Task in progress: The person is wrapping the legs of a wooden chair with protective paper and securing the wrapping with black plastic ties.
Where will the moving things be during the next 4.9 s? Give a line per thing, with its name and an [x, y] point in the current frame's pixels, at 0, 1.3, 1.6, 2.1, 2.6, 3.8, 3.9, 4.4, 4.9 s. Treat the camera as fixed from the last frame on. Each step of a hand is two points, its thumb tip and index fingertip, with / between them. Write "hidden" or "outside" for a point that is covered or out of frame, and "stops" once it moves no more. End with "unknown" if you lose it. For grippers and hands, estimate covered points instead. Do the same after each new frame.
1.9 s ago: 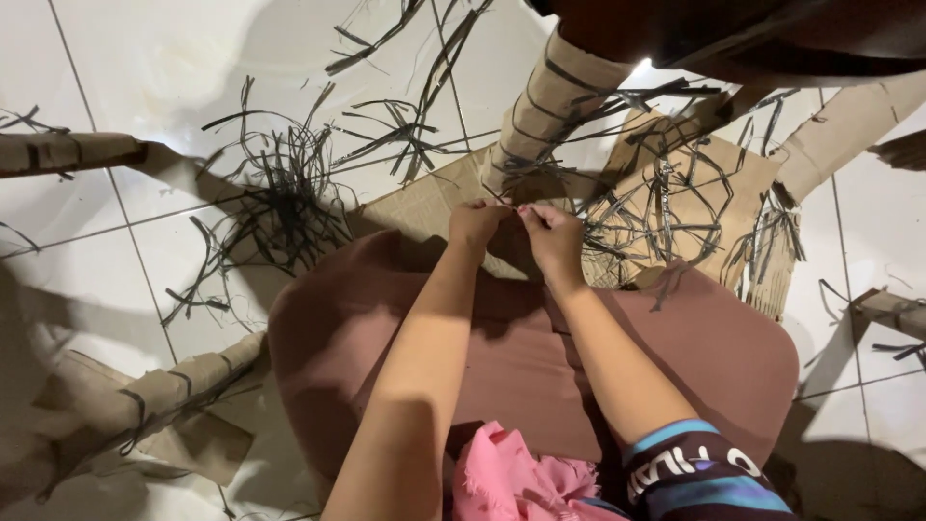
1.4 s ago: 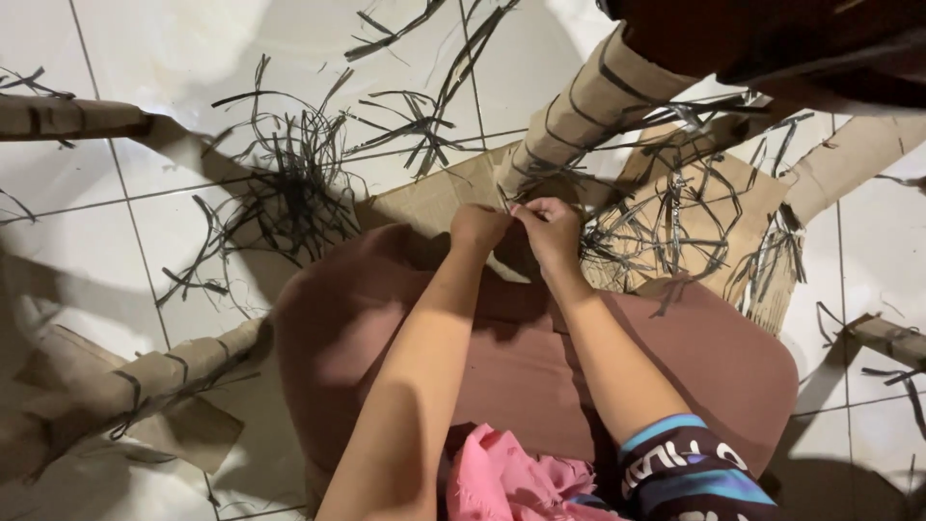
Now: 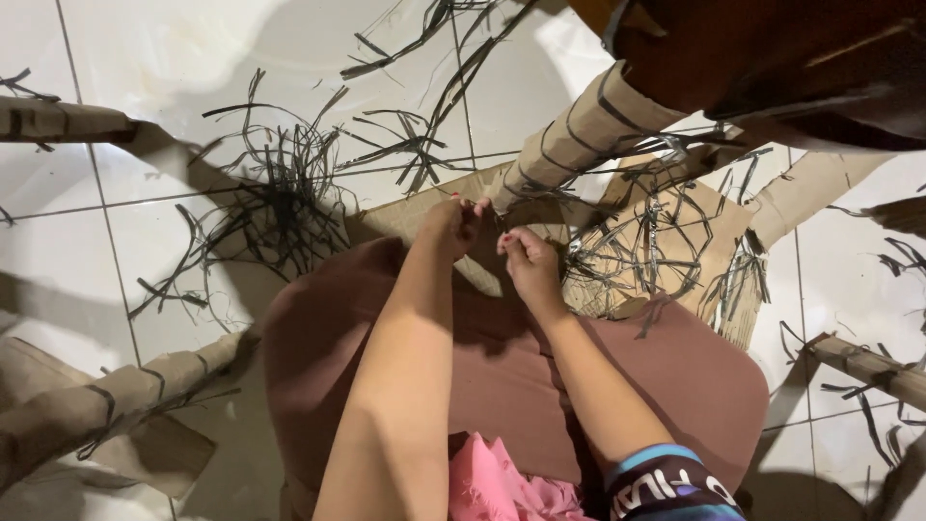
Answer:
black plastic tie: [493, 216] [514, 214] [516, 215] [514, 219] [523, 219] [506, 210] stops
left hand: [462, 207]/[473, 205] [505, 216]/[503, 211] [507, 218]/[505, 212] [508, 219]/[505, 214] [513, 219]/[505, 216] [500, 223]/[492, 224] [500, 221]/[489, 222] [501, 223]/[485, 219] [504, 216]/[489, 226]
right hand: [508, 234]/[501, 245] [521, 224]/[521, 220] [528, 228]/[523, 222] [522, 236]/[516, 233] [538, 210]/[551, 223] [519, 220]/[512, 210] [517, 217]/[512, 209] stops

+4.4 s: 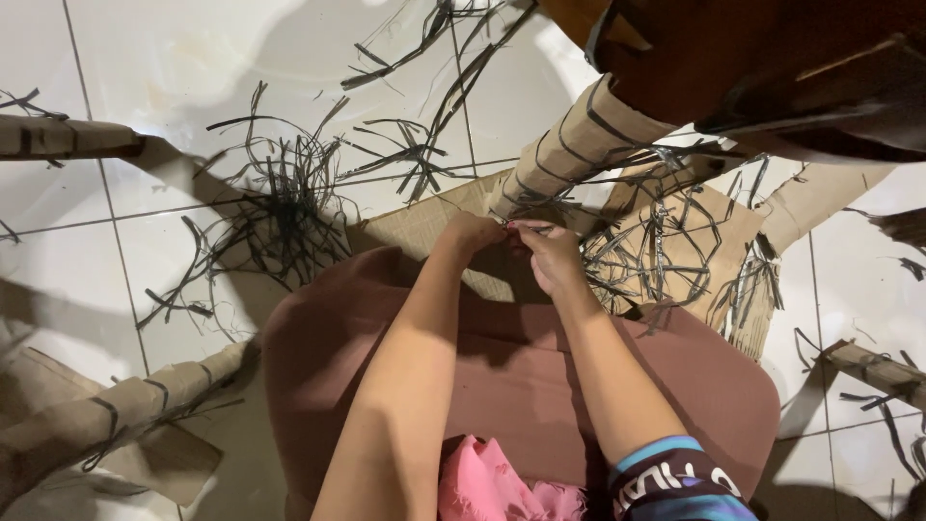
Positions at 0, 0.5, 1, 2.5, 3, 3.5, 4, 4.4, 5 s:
black plastic tie: [508, 223] [510, 226] [513, 225] [542, 209] [510, 200] stops
bunch of black plastic ties: [415, 152] [415, 152] [415, 152] [415, 152] [415, 152] [415, 152] [418, 150] [423, 161] [373, 129]
left hand: [503, 236]/[487, 231] [506, 229]/[491, 238] [504, 228]/[499, 238] [482, 214]/[481, 233] [525, 283]/[512, 266] [502, 286]/[509, 284] [511, 291]/[513, 279] [530, 275]/[518, 266] [552, 244]/[567, 227]
right hand: [513, 226]/[514, 219] [513, 230]/[519, 222] [519, 232]/[516, 224] [596, 213]/[603, 203] [513, 244]/[514, 244] [446, 178]/[440, 163] [444, 138]/[438, 120] [447, 168]/[437, 177] [363, 88]/[373, 70]

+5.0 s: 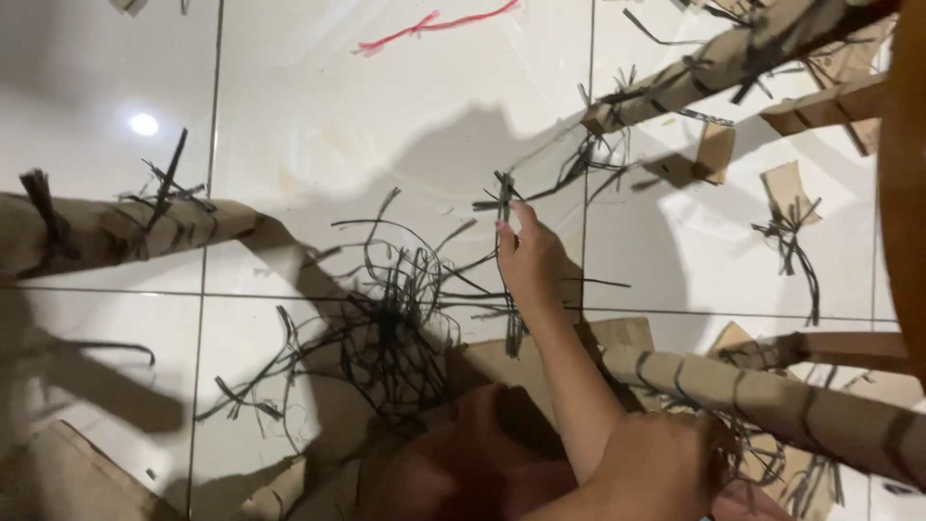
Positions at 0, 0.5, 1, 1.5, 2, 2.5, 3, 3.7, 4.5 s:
wooden chair with cardboard-covered seat: [900, 232] [900, 232] outside [922, 179] outside outside outside [874, 183] [679, 152]
bunch of black plastic ties: [508, 268] [522, 320] stops
long thin black plastic tie: [564, 284] [516, 349] [749, 473] [754, 496] outside outside [720, 512] hidden hidden
left hand: [719, 470]/[728, 447] [702, 420]/[702, 422] [728, 405]/[733, 335] [710, 378]/[719, 354] [718, 365]/[724, 319] [659, 321]/[658, 264] [602, 250]/[578, 167] [559, 250]/[542, 175] [614, 359]/[654, 342]
right hand: [502, 222]/[513, 204] [533, 367]/[534, 353] [819, 515]/[814, 502] outside outside outside outside [745, 464]/[673, 486] [643, 399]/[663, 371]

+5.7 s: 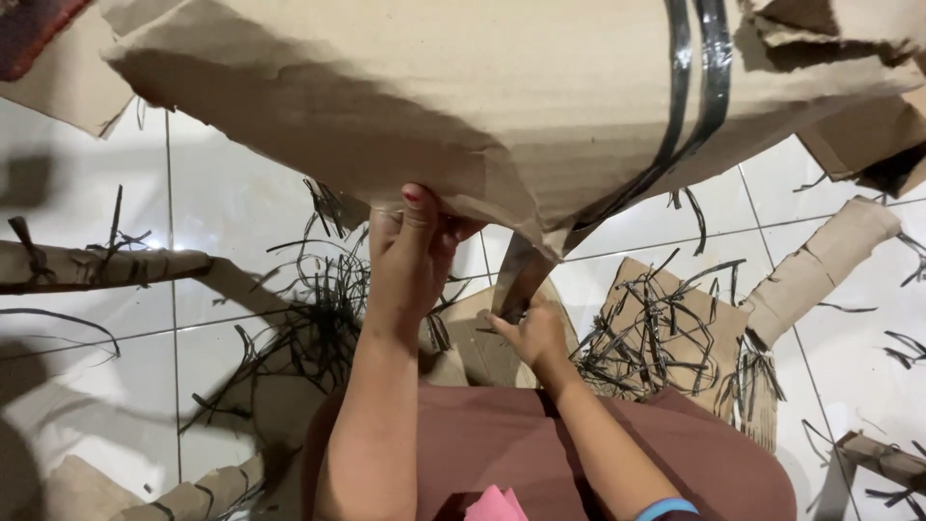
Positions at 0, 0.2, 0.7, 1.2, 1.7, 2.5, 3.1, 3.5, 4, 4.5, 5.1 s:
wooden chair with cardboard-covered seat: [499, 94] [496, 89] [468, 79] [459, 57] [512, 54] [600, 70] [670, 68] [717, 78] [696, 74] [675, 83] [602, 85]
long thin black plastic tie: hidden hidden hidden [591, 248] [593, 277] [623, 300] [627, 319] [632, 330] [640, 299] [648, 313] [704, 346]
left hand: [407, 179]/[440, 152] [392, 185]/[425, 154] [398, 206]/[428, 180] [392, 207]/[425, 174] [413, 201]/[447, 163] [440, 172]/[489, 152] [458, 153]/[506, 144] [502, 195]/[521, 175] [608, 274]/[590, 241] [547, 292]/[556, 259] [579, 405]/[551, 373]
right hand: [483, 324]/[508, 314] [479, 329]/[504, 314] [786, 194]/[698, 183] [744, 84]/[685, 86] [760, 120]/[708, 119] [798, 197]/[749, 198] [833, 230]/[764, 218] [846, 285]/[782, 265] [866, 230]/[797, 220] [868, 234]/[780, 270] [703, 353]/[719, 331]

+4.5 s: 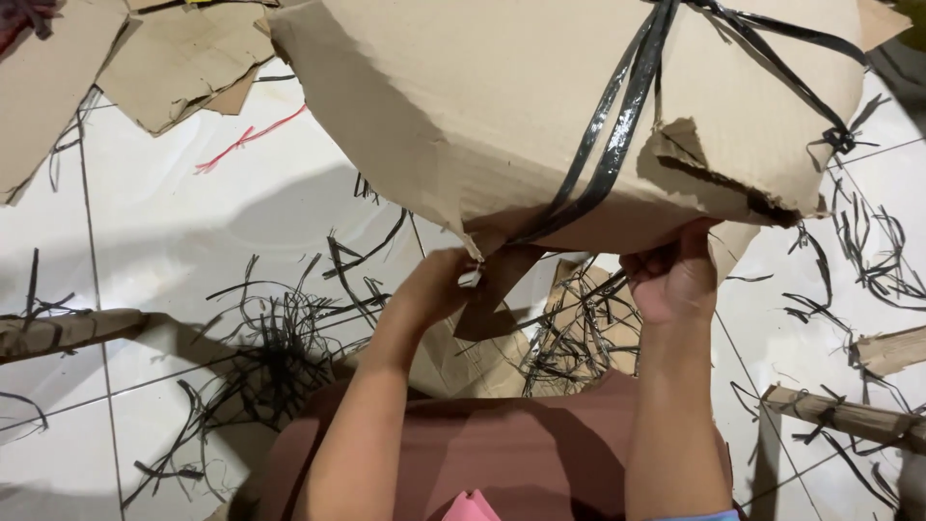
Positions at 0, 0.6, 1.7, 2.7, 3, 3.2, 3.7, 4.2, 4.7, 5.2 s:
wooden chair with cardboard-covered seat: [572, 101] [578, 108] [580, 152] stops
long thin black plastic tie: [572, 301] [630, 326] [657, 324] [699, 351] [669, 361] [654, 319] [549, 316] [502, 306] [584, 312] [551, 343]
long brown cardboard wrapping strip: [734, 243] [734, 243] [734, 243] [663, 322] [607, 318] [583, 334] [494, 302] [481, 302] [485, 301] [491, 292]
left hand: [483, 296]/[488, 265] [529, 399]/[502, 375] [518, 409]/[520, 409] [660, 410]/[638, 321] [583, 348]/[594, 325] [555, 344]/[579, 324] [476, 278]/[464, 267] [478, 262]/[460, 236] [477, 300]/[462, 277] [537, 351]/[529, 361]
right hand: [723, 207]/[670, 247] [630, 332]/[641, 311] [666, 316]/[677, 316] [698, 347]/[697, 348] [668, 335]/[656, 339] [660, 323]/[668, 309] [547, 313]/[558, 287] [528, 296]/[535, 294] [598, 317]/[594, 303] [570, 354]/[562, 348]

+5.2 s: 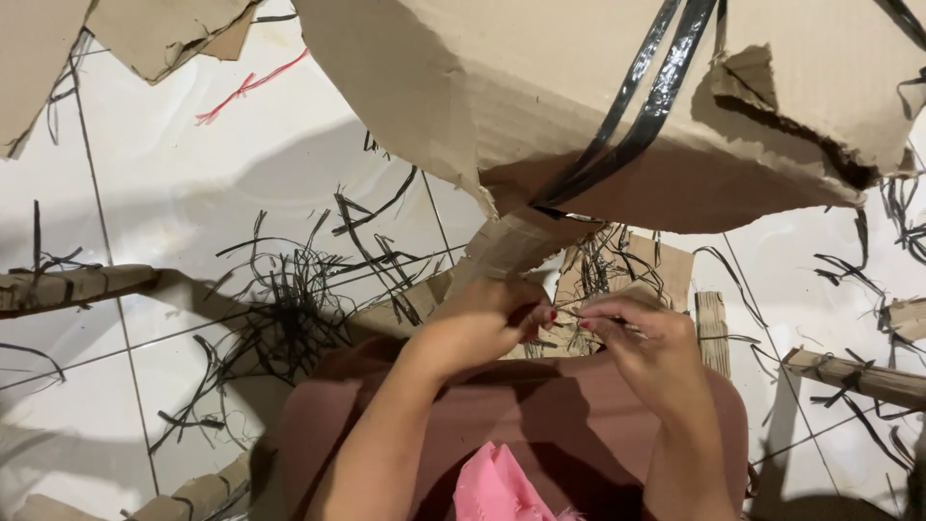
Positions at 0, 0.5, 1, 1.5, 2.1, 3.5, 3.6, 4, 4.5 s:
long thin black plastic tie: [567, 305] [560, 301] [535, 260] [549, 246] [550, 244] [536, 243] [542, 242] [558, 235] [547, 230]
long brown cardboard wrapping strip: [503, 253] [503, 253] [500, 268] [500, 266] [510, 263] [499, 277] stops
left hand: [552, 314]/[543, 323] [516, 322]/[503, 308] [538, 232]/[493, 207] [522, 200]/[530, 186] [500, 204]/[497, 215] [525, 233]/[521, 234] [530, 234]/[521, 231] [539, 242]/[549, 238] [543, 240]/[544, 234]
right hand: [587, 316]/[579, 310] [592, 290]/[583, 284] [559, 241]/[569, 238] [569, 236]/[570, 251] [579, 246]/[588, 229] [562, 225]/[579, 209] [595, 226]/[596, 204] [562, 255]/[551, 245] [556, 240]/[558, 236]

